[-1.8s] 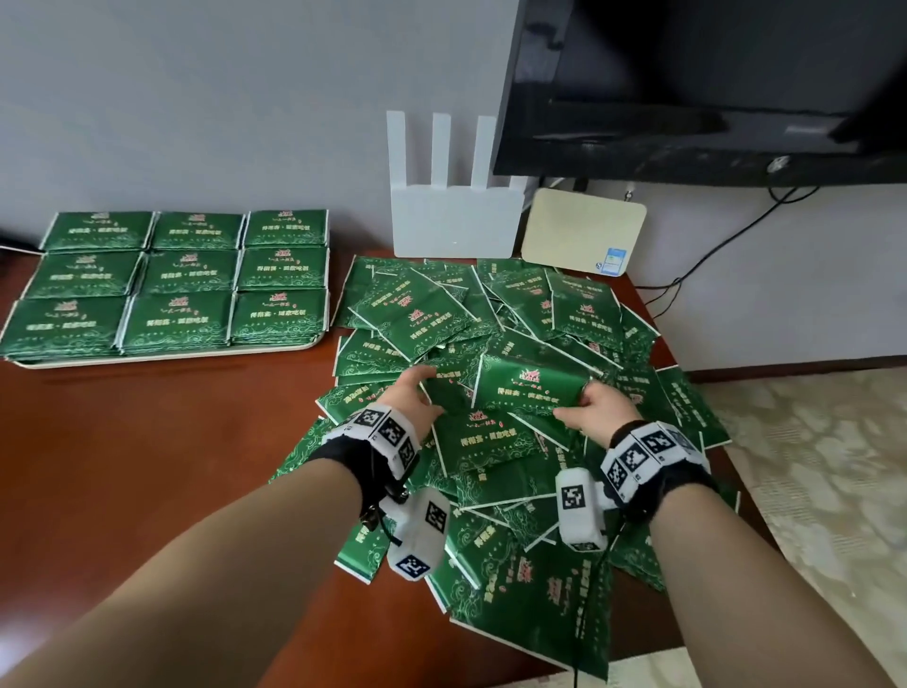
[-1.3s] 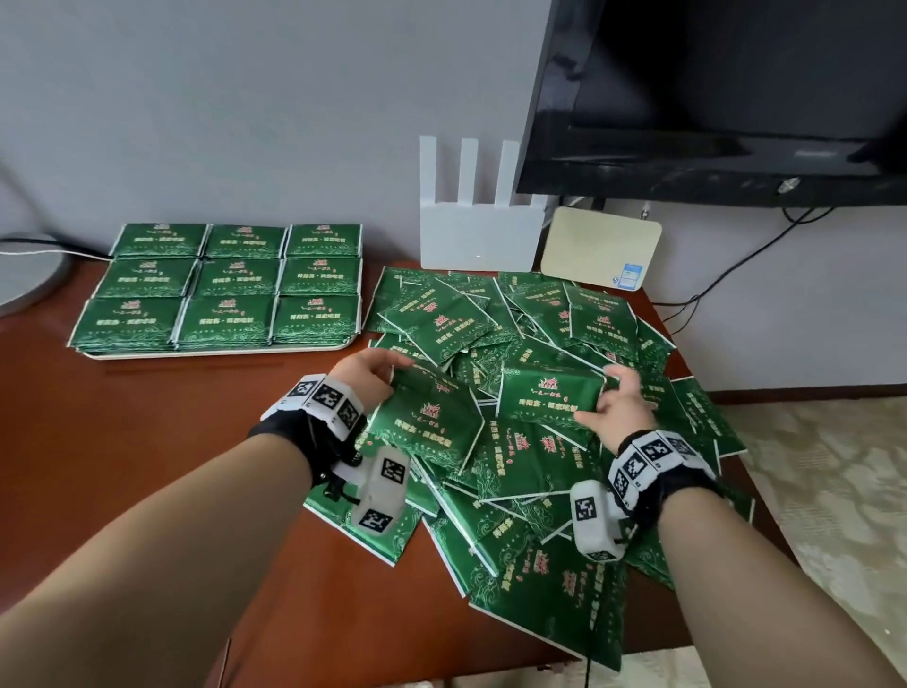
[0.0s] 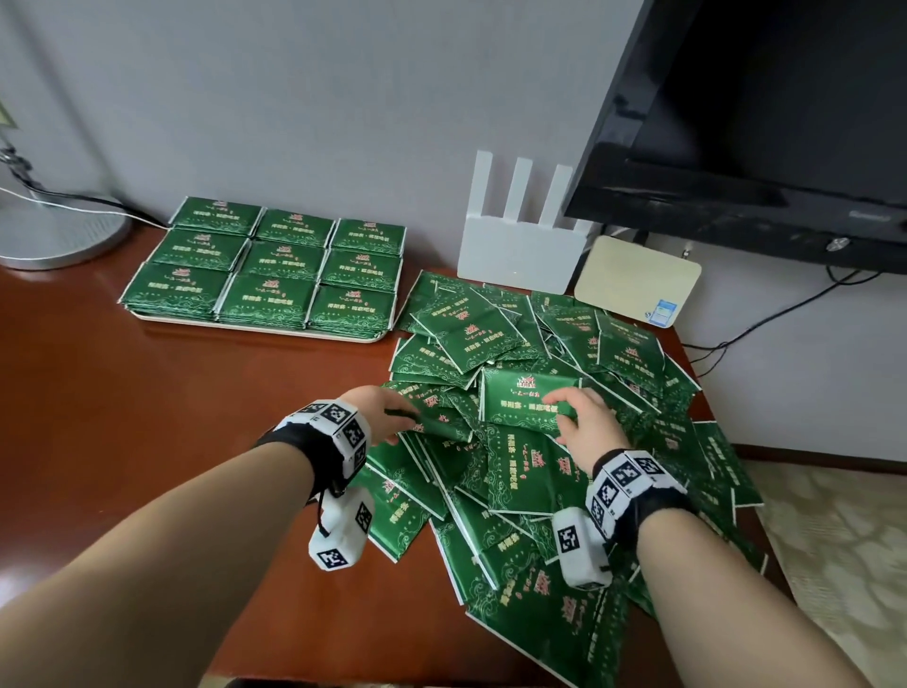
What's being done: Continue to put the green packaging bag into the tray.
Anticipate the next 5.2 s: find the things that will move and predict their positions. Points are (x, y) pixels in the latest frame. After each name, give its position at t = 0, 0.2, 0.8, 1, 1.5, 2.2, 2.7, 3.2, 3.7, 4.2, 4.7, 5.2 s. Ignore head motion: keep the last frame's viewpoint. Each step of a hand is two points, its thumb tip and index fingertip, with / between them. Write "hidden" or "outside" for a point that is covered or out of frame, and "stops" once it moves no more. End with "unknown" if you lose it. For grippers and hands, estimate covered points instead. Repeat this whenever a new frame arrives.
green packaging bag: (527, 400) (532, 401) (508, 388) (463, 344) (328, 294) (363, 255) (364, 268) stops
green packaging bag: (429, 410) (437, 418) (431, 401) (421, 384) (242, 298) (269, 251) (283, 263) (283, 263) (275, 257) stops
green packaging bag: hidden hidden hidden hidden hidden hidden hidden hidden (397, 455) (397, 455) (399, 462) (350, 450)
green packaging bag: (534, 468) (534, 468) (534, 468) (534, 468) (534, 468) (534, 468) (534, 468) (534, 468) (534, 468) (534, 468) (536, 469) (500, 420)
left hand: (415, 420)/(423, 411) (418, 397)/(415, 392) (401, 392)/(396, 393) (390, 372)/(386, 369) (182, 290)/(187, 291) (230, 238)/(230, 247) (234, 248)/(237, 249) (233, 246)/(236, 247) (265, 258)/(278, 246) (360, 422)/(375, 421) (364, 465)/(368, 420) (279, 427)/(300, 412)
right hand: (559, 414)/(541, 403) (561, 412)/(547, 401) (507, 388)/(508, 379) (452, 368)/(471, 359) (356, 297)/(355, 276) (384, 260)/(394, 249) (395, 265)/(409, 260) (396, 270)/(407, 265) (472, 278)/(484, 269) (532, 482)/(545, 454) (559, 465)/(575, 425) (495, 432)/(492, 420)

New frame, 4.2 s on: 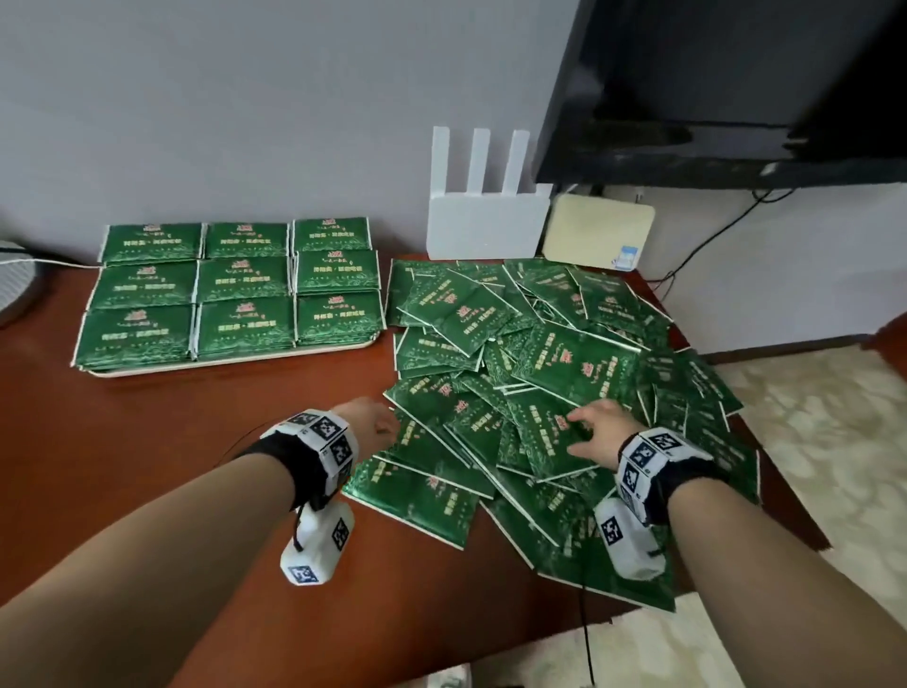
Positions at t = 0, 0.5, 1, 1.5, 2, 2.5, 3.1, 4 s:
green packaging bag: (429, 454) (434, 457) (385, 459) (370, 438) (336, 437) (322, 469) (390, 420) (375, 379)
green packaging bag: (550, 433) (560, 430) (524, 395) (521, 403) (481, 382) (463, 400) (402, 372) (362, 333)
left hand: (392, 430)/(402, 425) (404, 470)/(393, 425) (311, 457)/(325, 435) (360, 472)/(317, 416) (311, 447)/(286, 405) (283, 468)/(285, 456) (342, 412)/(351, 405) (326, 402)/(328, 385)
right hand: (566, 444)/(566, 415) (580, 421)/(583, 381) (523, 407)/(514, 397) (549, 402)/(552, 352) (508, 386)/(497, 359) (491, 383)/(487, 367) (427, 406)/(423, 378) (417, 338)/(420, 338)

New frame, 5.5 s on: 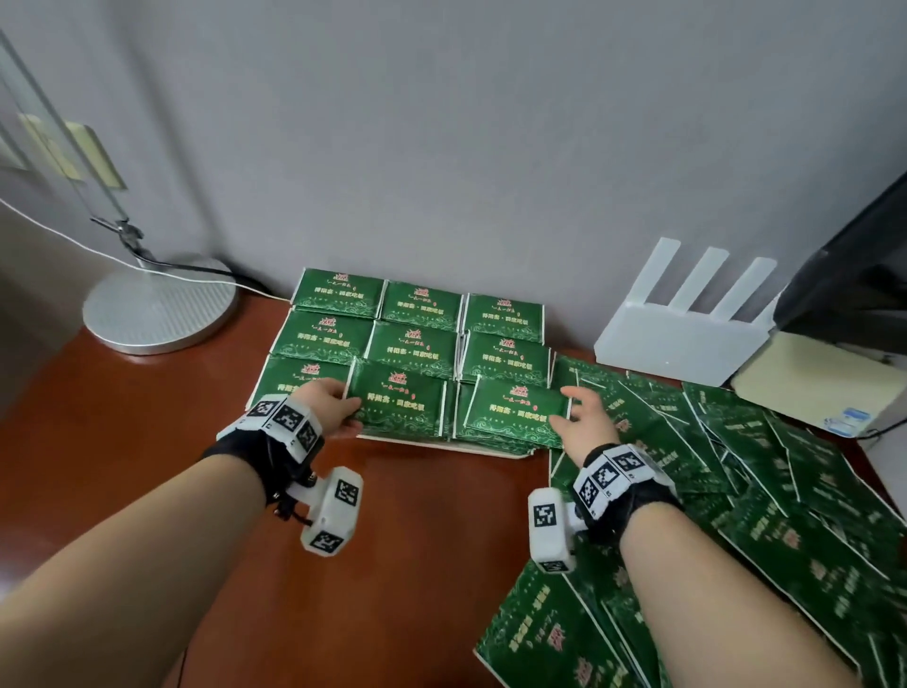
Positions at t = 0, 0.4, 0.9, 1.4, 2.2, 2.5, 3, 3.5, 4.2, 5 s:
green packaging bag: (548, 634) (548, 634) (548, 634) (548, 634) (553, 650) (490, 624) (411, 604) (377, 565) (326, 570) (317, 563)
green packaging bag: (614, 421) (614, 421) (614, 421) (614, 421) (605, 451) (575, 497) (502, 509) (491, 554) (473, 527) (458, 541)
left hand: (358, 404)/(355, 406) (358, 409)/(354, 404) (355, 410)/(351, 406) (352, 399)/(323, 386) (523, 630)/(490, 576) (446, 599)/(444, 545) (380, 644)/(361, 542) (344, 598)/(329, 513) (292, 609)/(251, 512) (265, 580)/(276, 549)
right hand: (554, 415)/(561, 388) (532, 416)/(535, 395) (534, 416)/(534, 398) (606, 439)/(601, 419) (656, 461)/(657, 445) (628, 523)/(636, 530) (528, 555)/(557, 495) (529, 605)/(561, 559) (516, 563)/(510, 525) (486, 570)/(489, 544)

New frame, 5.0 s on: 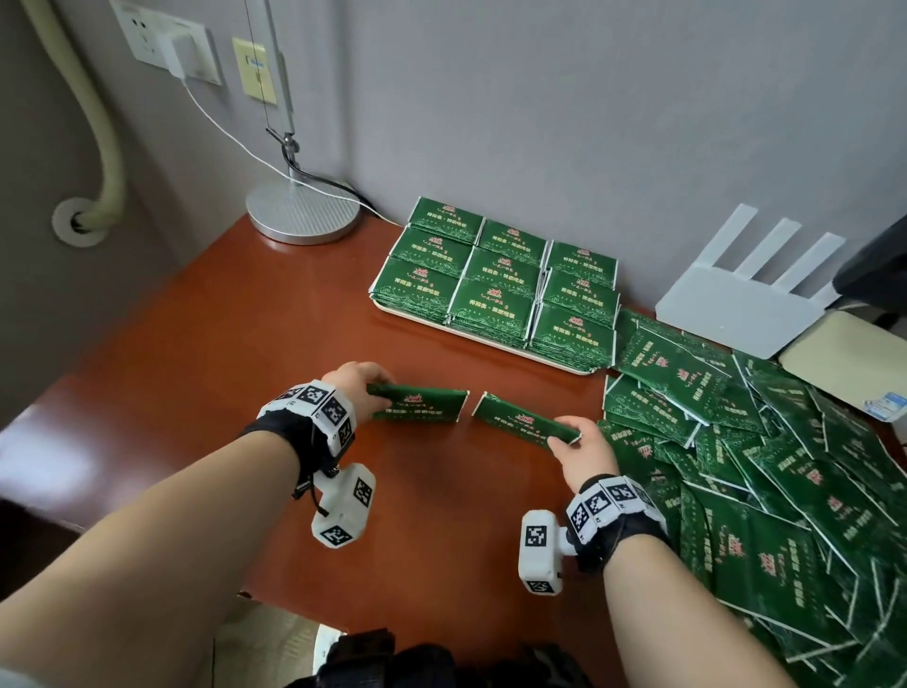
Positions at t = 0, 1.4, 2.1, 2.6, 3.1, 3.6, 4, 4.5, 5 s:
green packaging bag: (419, 404) (510, 243) stops
green packaging bag: (524, 421) (640, 267) (585, 262) stops
green packaging bag: (754, 563) (754, 563) (754, 563) (754, 563) (754, 563) (754, 563) (773, 563) (755, 533) (733, 499)
green packaging bag: (822, 492) (822, 492) (822, 492) (822, 492) (822, 492) (822, 492) (822, 492) (838, 501) (748, 489)
left hand: (386, 400)/(392, 386) (480, 242)/(482, 238) (490, 230)/(485, 231) (485, 231)/(480, 231) (514, 213)/(501, 186) (640, 379)/(653, 345) (716, 536)/(725, 492) (716, 498)/(695, 488) (672, 442)/(677, 457)
right hand: (550, 437)/(552, 422) (672, 287)/(675, 284) (615, 267)/(616, 270) (613, 272)/(615, 275) (672, 254)/(685, 250) (843, 467)/(864, 440) (801, 611)/(809, 577) (851, 556)/(868, 525) (782, 498)/(782, 490)

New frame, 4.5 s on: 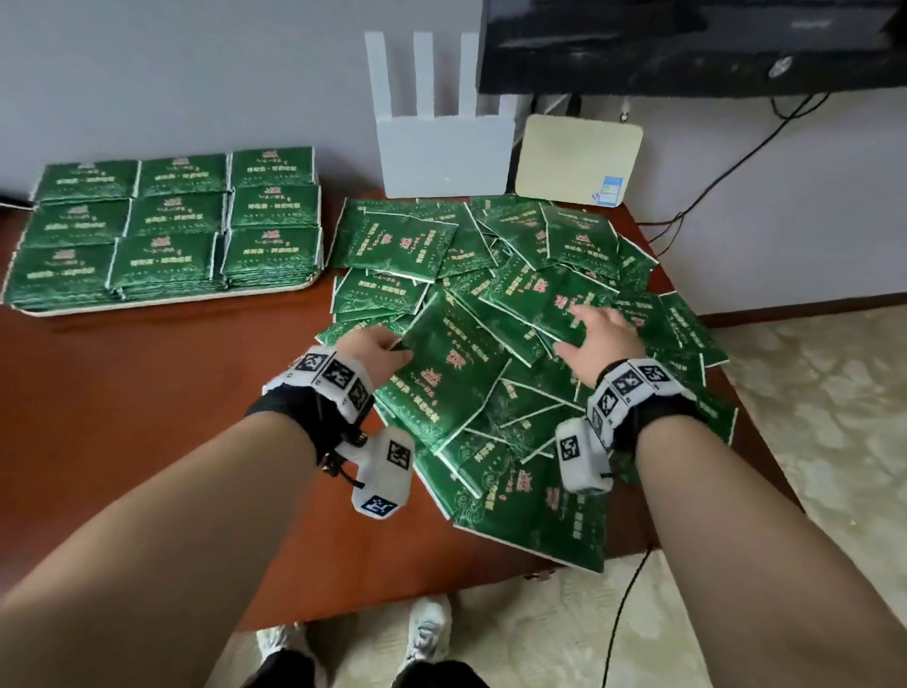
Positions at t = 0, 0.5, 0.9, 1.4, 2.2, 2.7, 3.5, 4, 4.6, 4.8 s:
green packaging bag: (441, 367) (377, 348) (377, 352) (364, 371) (345, 364) (185, 274) (14, 259) (43, 267) (56, 268) (57, 269)
green packaging bag: (547, 298) (485, 324) (486, 326) (474, 344) (470, 313) (370, 257) (121, 185) (74, 218) stops
left hand: (411, 351)/(405, 350) (334, 318)/(338, 331) (339, 342)/(323, 322) (325, 369)/(330, 360) (314, 389)/(312, 383) (154, 299)/(164, 300) outside outside outside outside
right hand: (557, 342)/(572, 307) (493, 320)/(505, 311) (525, 326)/(536, 276) (510, 331)/(491, 300) (491, 327)/(493, 323) (388, 264)/(388, 259) (129, 174)/(149, 181) (99, 205)/(122, 221) (108, 209)/(136, 219) (90, 179)/(132, 192)

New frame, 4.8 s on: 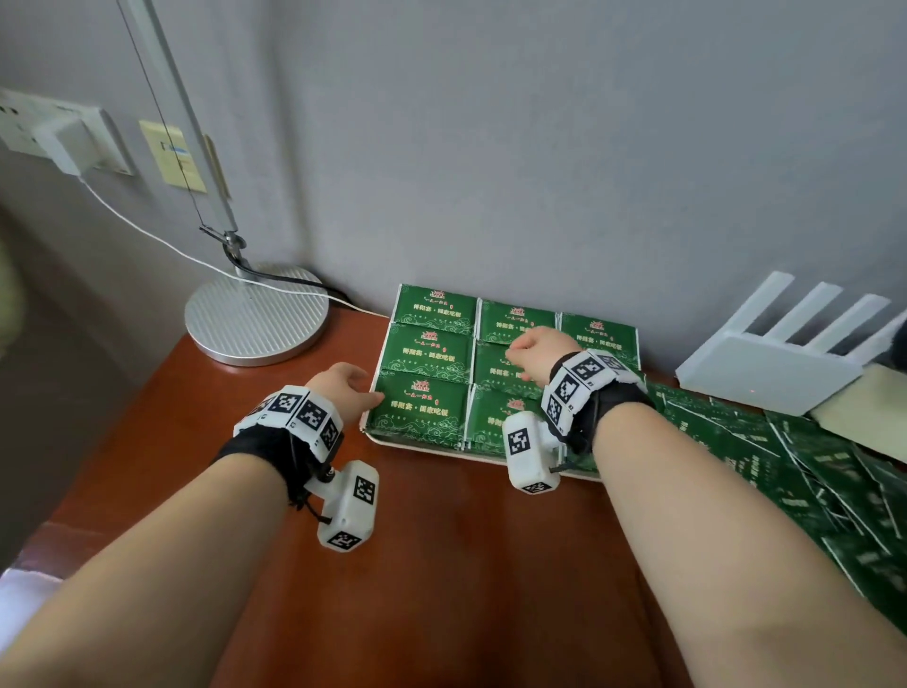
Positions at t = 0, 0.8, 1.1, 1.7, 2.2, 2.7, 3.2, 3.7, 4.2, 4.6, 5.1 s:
green packaging bag: hidden hidden (890, 639) (863, 630) (843, 632) (767, 612) (780, 617) (766, 628) (755, 606) (732, 588) (682, 490)
green packaging bag: hidden (887, 587) (887, 587) (866, 596) (832, 589) (809, 599) (836, 588) (830, 599) (822, 589) (821, 580) (809, 477)
left hand: (382, 395)/(363, 375) (730, 645)/(711, 566) outside/(790, 635) (885, 653)/(821, 583) (809, 640)/(807, 624) (744, 617)/(711, 548) (745, 618)/(724, 565) (732, 620)/(709, 584) (719, 607)/(699, 575) (697, 610)/(676, 575) (646, 502)/(620, 480)
right hand: (509, 351)/(519, 358) outside outside outside/(901, 625) (905, 659)/(905, 583) (890, 649)/(897, 568) outside outside outside/(903, 612) outside/(894, 626) outside/(906, 514)

